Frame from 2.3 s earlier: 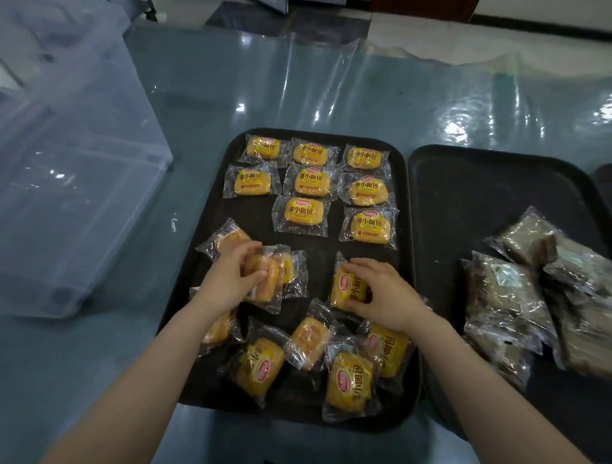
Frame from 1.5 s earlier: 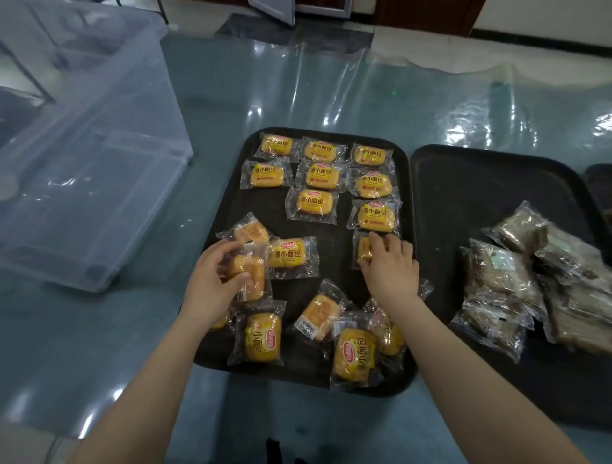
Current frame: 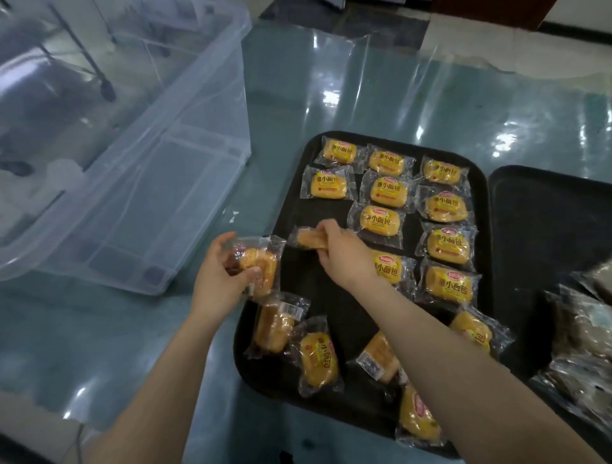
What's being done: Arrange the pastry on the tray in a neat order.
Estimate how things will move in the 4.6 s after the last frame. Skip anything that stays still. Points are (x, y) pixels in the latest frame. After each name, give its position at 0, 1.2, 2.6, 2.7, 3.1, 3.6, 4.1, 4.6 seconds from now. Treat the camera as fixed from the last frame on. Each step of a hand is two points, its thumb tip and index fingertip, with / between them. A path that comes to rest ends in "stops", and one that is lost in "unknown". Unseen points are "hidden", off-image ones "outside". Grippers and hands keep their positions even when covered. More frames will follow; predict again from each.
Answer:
yellow wrapped bun: (256, 268) (261, 254) (311, 259) (320, 255) (302, 248) (308, 253) (310, 257) (310, 260)
yellow wrapped bun: (311, 238) (317, 217) stops
yellow wrapped bun: (275, 326) (275, 326) (275, 326) (275, 326) (275, 326) (275, 326) (275, 326) (290, 321)
left hand: (258, 271)/(239, 235) (263, 253)/(246, 215) (284, 240)/(296, 248) (277, 232)/(293, 235) (310, 240)/(316, 230) (286, 236)/(297, 236) (287, 257)/(292, 230) (293, 340)/(303, 293)
right hand: (320, 249)/(319, 226) (325, 236)/(315, 209) (342, 261)/(349, 252) (354, 257)/(359, 252) (308, 265)/(306, 246) (328, 257)/(331, 250) (328, 275)/(330, 268) (303, 359)/(322, 327)

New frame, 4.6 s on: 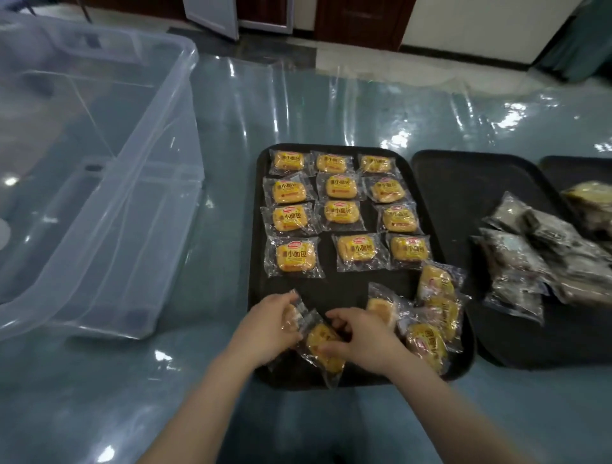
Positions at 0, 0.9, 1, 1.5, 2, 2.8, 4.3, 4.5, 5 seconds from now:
yellow wrapped bun: (288, 320) (295, 318) (297, 317) (297, 314) (293, 311) (290, 300) stops
yellow wrapped bun: (325, 347) (365, 284) stops
yellow wrapped bun: (382, 311) (382, 311) (382, 311) (382, 311) (382, 311) (382, 312) (382, 295) (377, 287) (356, 330)
left hand: (303, 331)/(299, 287) (285, 311)/(291, 310) (281, 312)/(290, 308) (280, 323)/(274, 305) (271, 299)/(269, 295) (320, 337)/(324, 296) (354, 304)/(349, 293) (345, 301)/(340, 292) (330, 342)/(320, 322)
right hand: (318, 344)/(323, 312) (311, 319)/(324, 276) (304, 313)/(315, 276) (305, 313)/(312, 299) (327, 306)/(328, 310) (361, 320)/(388, 274) (395, 300)/(395, 286) (389, 298)/(388, 298) (368, 318)/(364, 293)

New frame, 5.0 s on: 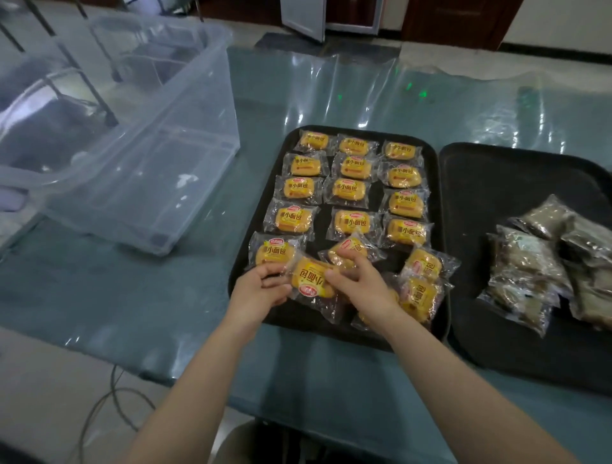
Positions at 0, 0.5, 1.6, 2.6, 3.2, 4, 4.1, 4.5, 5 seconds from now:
yellow wrapped bun: (351, 251) (351, 251) (351, 251) (351, 251) (351, 251) (351, 251) (351, 251) (346, 256) (344, 261)
yellow wrapped bun: (313, 279) (268, 285) (271, 288) (269, 291) stops
yellow wrapped bun: (375, 311) (375, 311) (375, 311) (370, 305) (366, 314) (340, 305) (339, 304) (337, 302) (346, 302)
left hand: (290, 286)/(285, 266) (253, 296)/(253, 286) (272, 331)/(280, 285) (268, 302)/(269, 266) (309, 301)/(317, 274) (358, 344)/(357, 297) (358, 341)/(355, 295) (359, 332)/(348, 289) (349, 316)/(346, 278)
right hand: (324, 271)/(331, 253) (276, 291)/(289, 278) (299, 290)/(295, 264) (351, 280)/(346, 265) (393, 288)/(391, 291) (363, 326)/(364, 316) (365, 317)/(366, 308) (365, 265)/(339, 239) (374, 268)/(367, 247)

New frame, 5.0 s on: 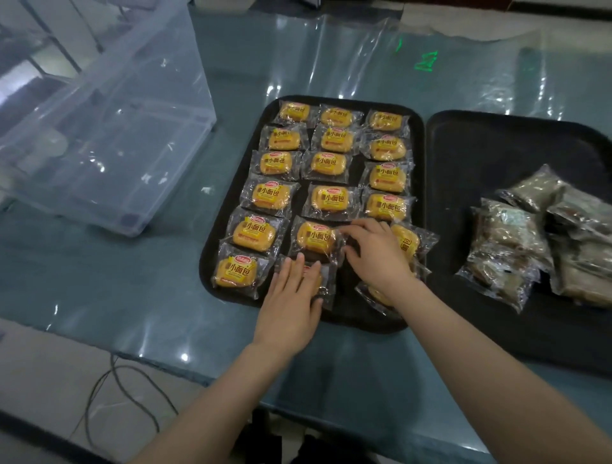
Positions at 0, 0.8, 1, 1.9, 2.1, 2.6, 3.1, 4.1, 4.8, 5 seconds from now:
yellow wrapped bun: (382, 294) (367, 292) (370, 296) (358, 287) (361, 294) stops
yellow wrapped bun: (404, 241) (404, 241) (404, 241) (387, 243) (387, 242) (377, 245) (382, 252) stops
left hand: (319, 295)/(316, 256) (342, 286)/(344, 251) (363, 292)/(369, 262) (345, 275)/(334, 227) (348, 287)/(339, 232) (348, 285)/(336, 234) (334, 286)/(335, 242) (344, 238)/(337, 200) (349, 229)/(346, 200) (350, 224)/(346, 197)
right hand: (347, 245)/(341, 223) (399, 291)/(401, 290) (402, 302)/(397, 295) (389, 243)/(395, 227) (388, 236)/(393, 227) (344, 275)/(362, 236) (342, 277)/(356, 243) (367, 226)/(376, 198) (357, 217)/(359, 196) (355, 216)/(356, 195)

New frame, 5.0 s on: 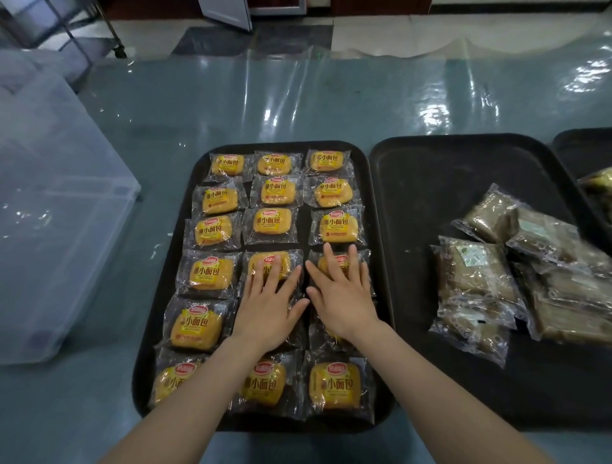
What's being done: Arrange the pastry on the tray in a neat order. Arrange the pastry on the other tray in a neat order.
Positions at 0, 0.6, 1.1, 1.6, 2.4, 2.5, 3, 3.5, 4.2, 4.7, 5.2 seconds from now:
brown cake in clear wrapper: (491, 215) (491, 215) (491, 215) (491, 215) (491, 215) (491, 215) (491, 215) (491, 215) (504, 217) (458, 182) (447, 153)
brown cake in clear wrapper: (543, 234) (543, 234) (543, 234) (543, 234) (543, 234) (543, 234) (543, 234) (574, 240) (594, 189) (609, 170) (609, 170)
brown cake in clear wrapper: (586, 258) (586, 258) (586, 258) (586, 258) (586, 258) (586, 258) (586, 258) (588, 259) (565, 218) (539, 154) (519, 162)
left hand: (305, 297)/(296, 261) (297, 244)/(287, 214) (301, 233)/(293, 205) (303, 215)/(293, 190) (469, 264)/(471, 176) (537, 306)/(547, 203) outside (567, 270)/(555, 225) (512, 235)/(501, 202) (457, 201)/(453, 167) (439, 148)/(434, 148)
right hand: (309, 284)/(308, 256) (316, 238)/(314, 210) (321, 218)/(315, 196) (316, 209)/(313, 186) (518, 265)/(535, 218) (594, 318)/outside outside outside (565, 187)/(558, 182) (571, 153)/(565, 146) (510, 178)/(502, 164)

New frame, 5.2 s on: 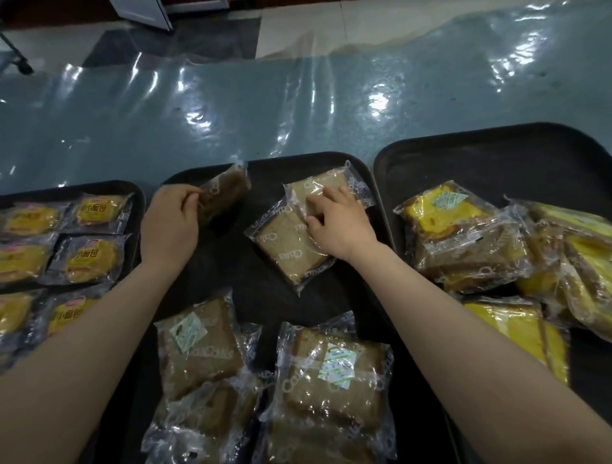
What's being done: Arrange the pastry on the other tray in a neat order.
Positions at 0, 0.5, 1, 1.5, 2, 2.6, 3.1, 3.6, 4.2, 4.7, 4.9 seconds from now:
brown cake in clear wrapper: (223, 191) (232, 197) (225, 185) (211, 202) (219, 191) (215, 195) stops
brown cake in clear wrapper: (290, 243) (290, 243) (290, 243) (290, 243) (290, 243) (269, 264) (298, 250) (302, 243) (308, 241) (311, 236) (311, 236)
brown cake in clear wrapper: (328, 190) (325, 189) (326, 187) (327, 188) (309, 186) (301, 185) stops
brown cake in clear wrapper: (199, 344) (199, 344) (199, 344) (199, 344) (199, 344) (214, 340) (189, 293) (187, 242) (206, 249) (202, 254) (202, 254)
left hand: (190, 193)/(196, 190) (233, 216)/(234, 192) (208, 183)/(206, 180) (261, 225)/(241, 200) (250, 224)/(245, 197) (225, 354)/(219, 297) (195, 312)/(180, 290) (142, 241)/(145, 232) (239, 271)/(230, 230) (236, 369)/(234, 311) (245, 440)/(229, 353)
right hand: (308, 215)/(308, 194) (300, 230)/(307, 185) (300, 229)/(307, 186) (300, 230)/(308, 186) (282, 218)/(292, 177) (303, 260)/(288, 216) (285, 271)/(287, 240) (286, 273)/(288, 237) (284, 278)/(287, 230) (301, 313)/(310, 279) (297, 422)/(316, 339)

